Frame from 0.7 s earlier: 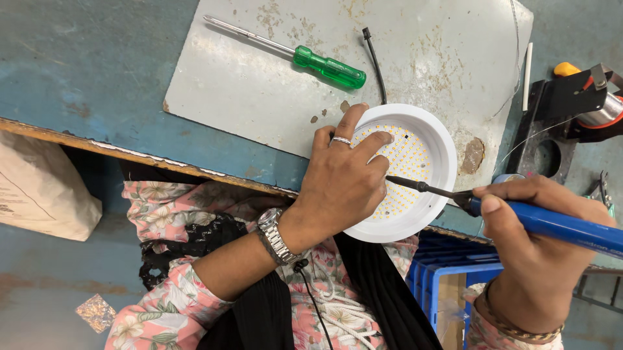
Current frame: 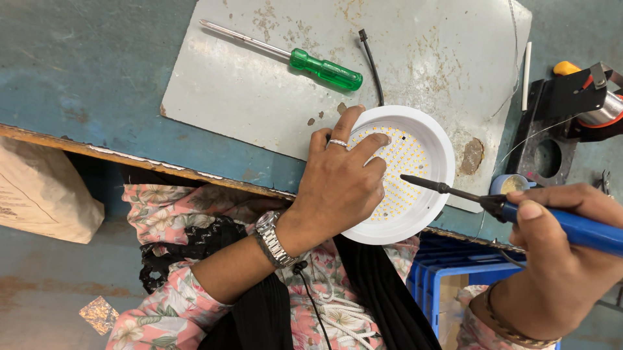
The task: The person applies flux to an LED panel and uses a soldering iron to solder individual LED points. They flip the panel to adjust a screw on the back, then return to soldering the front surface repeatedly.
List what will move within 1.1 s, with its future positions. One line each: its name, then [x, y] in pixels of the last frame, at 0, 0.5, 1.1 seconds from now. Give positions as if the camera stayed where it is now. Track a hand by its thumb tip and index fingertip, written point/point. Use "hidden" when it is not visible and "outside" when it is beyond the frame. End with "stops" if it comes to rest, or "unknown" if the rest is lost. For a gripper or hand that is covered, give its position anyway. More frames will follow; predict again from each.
blue soldering iron: [526, 213] [517, 211] [558, 206]
right hand: [524, 198]/[521, 202] [506, 196]/[508, 193] [598, 219]/[582, 221]

